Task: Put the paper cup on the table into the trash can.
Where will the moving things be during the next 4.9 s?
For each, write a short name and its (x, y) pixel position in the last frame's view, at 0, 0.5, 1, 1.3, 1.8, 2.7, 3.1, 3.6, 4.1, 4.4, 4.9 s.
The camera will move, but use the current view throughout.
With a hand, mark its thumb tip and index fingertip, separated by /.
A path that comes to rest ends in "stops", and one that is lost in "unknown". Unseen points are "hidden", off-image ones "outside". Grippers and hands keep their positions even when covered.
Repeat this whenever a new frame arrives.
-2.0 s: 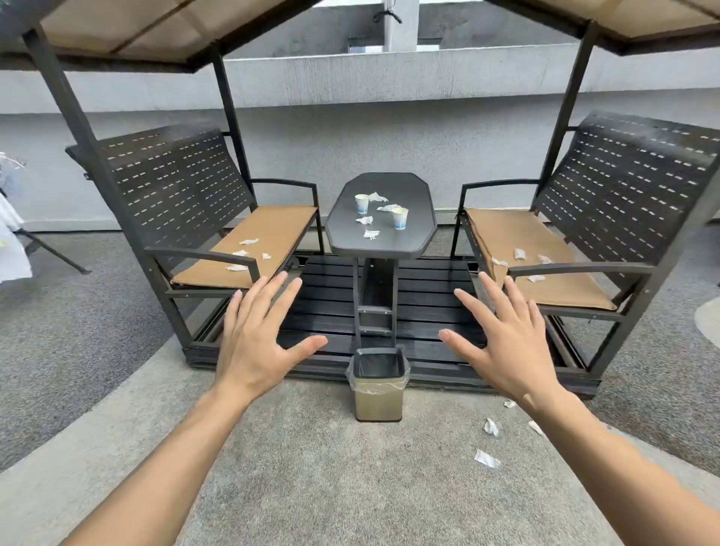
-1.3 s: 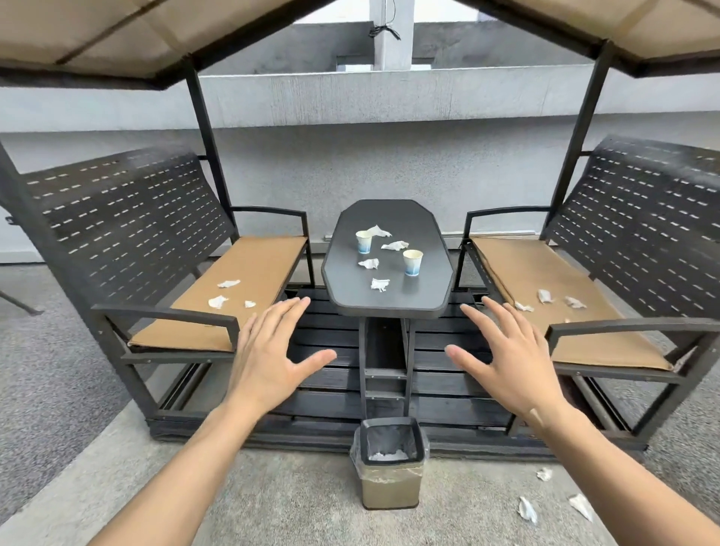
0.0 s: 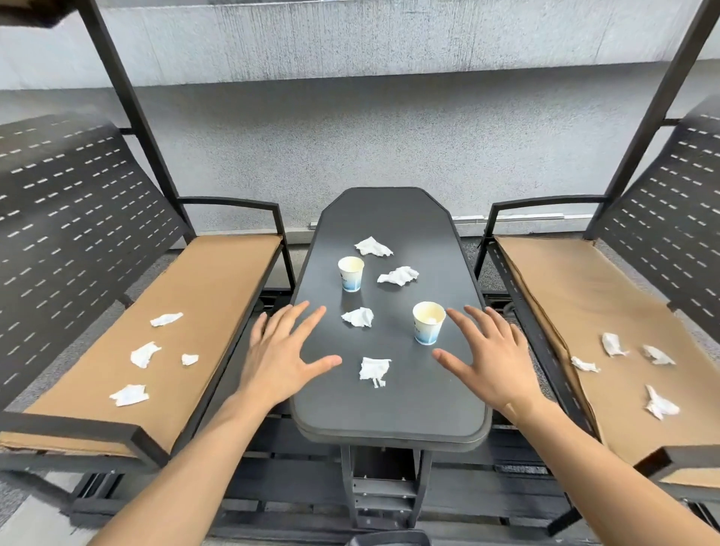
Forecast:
white and blue paper cup: (351, 274) (351, 274) (351, 274) (351, 270) (355, 274) (346, 299) (357, 351) (363, 455) (355, 534) outside outside
white and blue paper cup: (428, 322) (428, 322) (428, 322) (424, 321) (424, 324) (410, 333) (433, 388) (430, 468) (418, 532) outside outside
left hand: (339, 356)/(320, 303) (326, 303)/(312, 270) (351, 278)/(329, 252) (360, 278)/(339, 257) (362, 277)/(344, 261) (352, 309)/(337, 284) (370, 371)/(351, 330) (375, 486)/(358, 429) outside/(350, 510) outside/(359, 536) outside
right hand: (437, 351)/(452, 313) (407, 321)/(426, 293) (414, 325)/(422, 286) (414, 321)/(422, 290) (414, 325)/(423, 298) (398, 341)/(407, 309) (421, 405)/(430, 363) (422, 492)/(425, 439) outside/(415, 504) outside/(412, 538) outside

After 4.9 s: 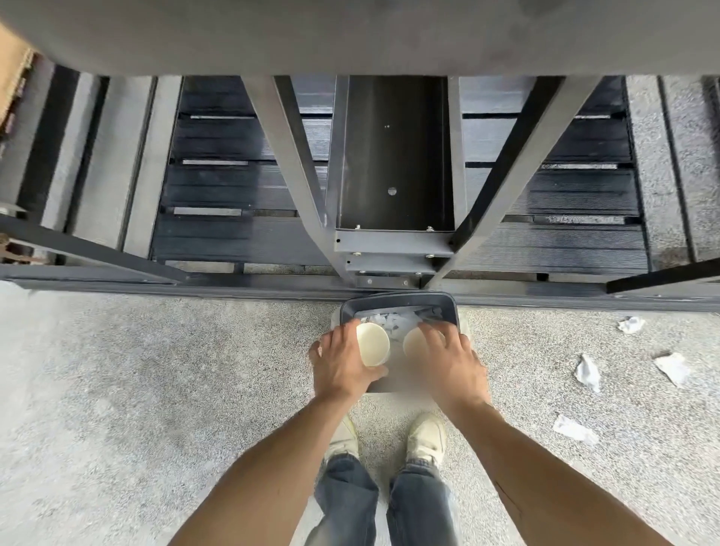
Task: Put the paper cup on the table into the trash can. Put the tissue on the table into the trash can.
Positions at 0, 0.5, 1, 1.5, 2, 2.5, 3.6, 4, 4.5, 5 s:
white and blue paper cup: (415, 343) (398, 336) stops
left hand: (388, 370)/(355, 319) (388, 368)/(345, 304) (514, 435)/(344, 158) unknown
right hand: (411, 365)/(425, 322) (422, 365)/(436, 317) (583, 378)/(598, 180) unknown

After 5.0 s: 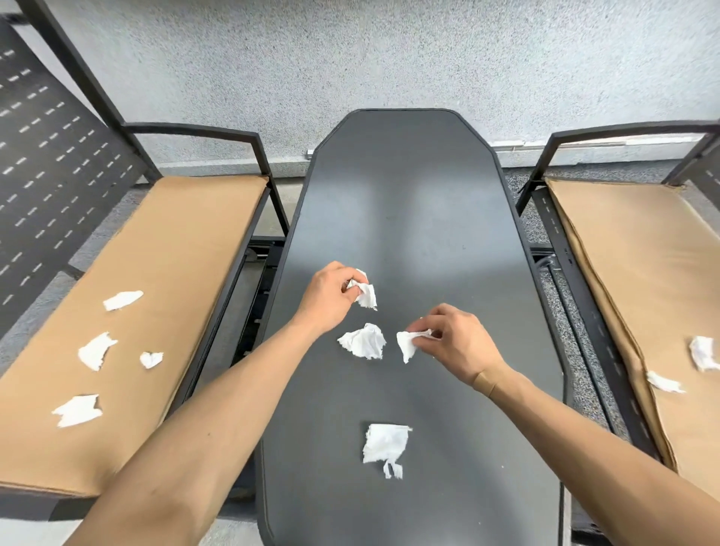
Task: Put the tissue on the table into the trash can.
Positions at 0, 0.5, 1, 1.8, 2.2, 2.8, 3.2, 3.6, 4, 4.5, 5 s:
crumpled white tissue: (363, 293) (359, 359) (364, 358) (344, 369) (361, 438) outside outside outside outside outside outside
crumpled white tissue: (411, 342) (387, 456) (380, 442) (388, 410) (447, 463) outside outside outside outside outside outside
crumpled white tissue: (362, 341) (372, 342) (370, 343) (348, 367) (365, 429) outside outside outside outside outside outside
torn white tissue: (386, 446) (386, 446) (377, 445) (389, 415) (447, 469) outside outside outside outside outside outside
left hand: (355, 291)/(365, 289) (354, 355)/(364, 356) (355, 354)/(365, 349) (330, 369)/(341, 368) (351, 447)/(364, 444) outside outside outside outside outside outside
right hand: (416, 342)/(407, 341) (393, 446)/(379, 439) (391, 431)/(375, 426) (403, 411)/(394, 411) (463, 477)/(455, 465) outside outside outside outside outside outside

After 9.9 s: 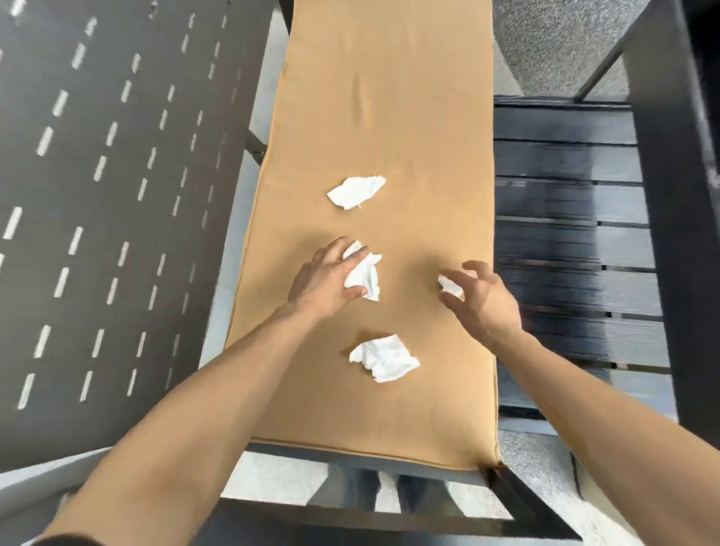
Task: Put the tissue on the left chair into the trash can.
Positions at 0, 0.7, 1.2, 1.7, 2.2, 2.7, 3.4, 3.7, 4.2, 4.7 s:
crumpled white tissue: (363, 271) (357, 281) (360, 215) (363, 222) (358, 243) (391, 239) (576, 195) outside hidden hidden
small white tissue scrap: (450, 286) (425, 302) hidden hidden hidden hidden hidden hidden hidden hidden
oblong white tissue: (356, 191) (356, 191) (356, 191) (369, 193) (370, 245) (425, 234) (718, 155) outside hidden hidden
crumpled white tissue: (384, 358) (384, 358) (384, 358) (386, 365) (405, 327) (489, 287) outside outside hidden hidden
left hand: (363, 286)/(365, 245) (344, 276)/(355, 274) (350, 212)/(359, 213) (352, 210)/(364, 207) (342, 240)/(355, 239) (375, 242)/(403, 237) (544, 197)/(647, 190) outside unknown
right hand: (444, 289)/(444, 271) (419, 306)/(409, 292) (387, 359)/(349, 344) (398, 370)/(376, 365) (416, 321)/(403, 318) (512, 271)/(490, 259) outside outside unknown

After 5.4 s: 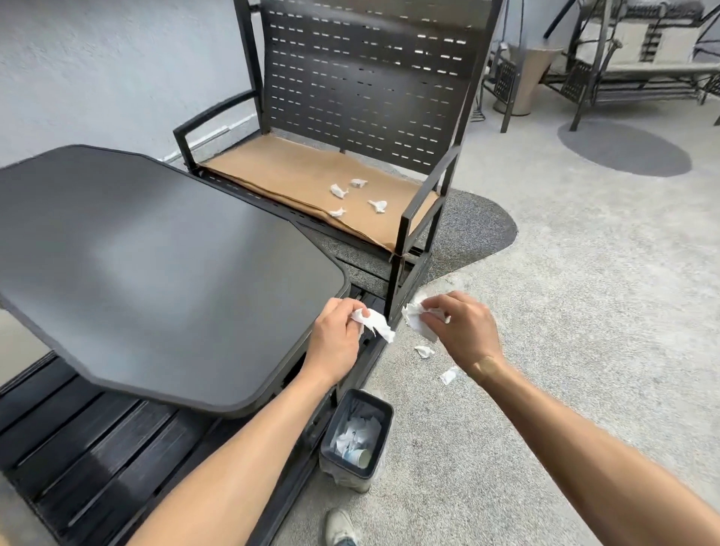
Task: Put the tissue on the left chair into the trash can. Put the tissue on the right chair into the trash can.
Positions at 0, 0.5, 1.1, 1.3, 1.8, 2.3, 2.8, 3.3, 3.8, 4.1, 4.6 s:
crumpled white tissue: (367, 321) (366, 321) (353, 377) (349, 403) (348, 432) (355, 423) hidden hidden hidden hidden hidden
oblong white tissue: (378, 325) (377, 326) (363, 371) (360, 397) (352, 424) (358, 417) hidden hidden hidden hidden hidden
crumpled white tissue: (420, 319) (400, 308) (388, 364) (376, 388) (365, 418) (364, 415) hidden hidden hidden hidden hidden
left hand: (354, 318)/(367, 316) (357, 320)/(367, 319) (346, 382)/(356, 376) (343, 406)/(350, 401) (345, 435)/(347, 433) (353, 427)/(350, 419) (380, 368)/(370, 351) (413, 288)/(403, 250) (426, 235)/(413, 196) (466, 214)/(448, 180) (471, 185)/(448, 160)
right hand: (422, 313)/(423, 307) (399, 305)/(402, 299) (390, 361)/(390, 357) (382, 386)/(381, 381) (373, 418)/(368, 415) (375, 420)/(370, 410) (392, 369)/(395, 346) (421, 271)/(433, 238) (460, 231)/(475, 196) (505, 215)/(513, 184) (518, 182)/(519, 156)

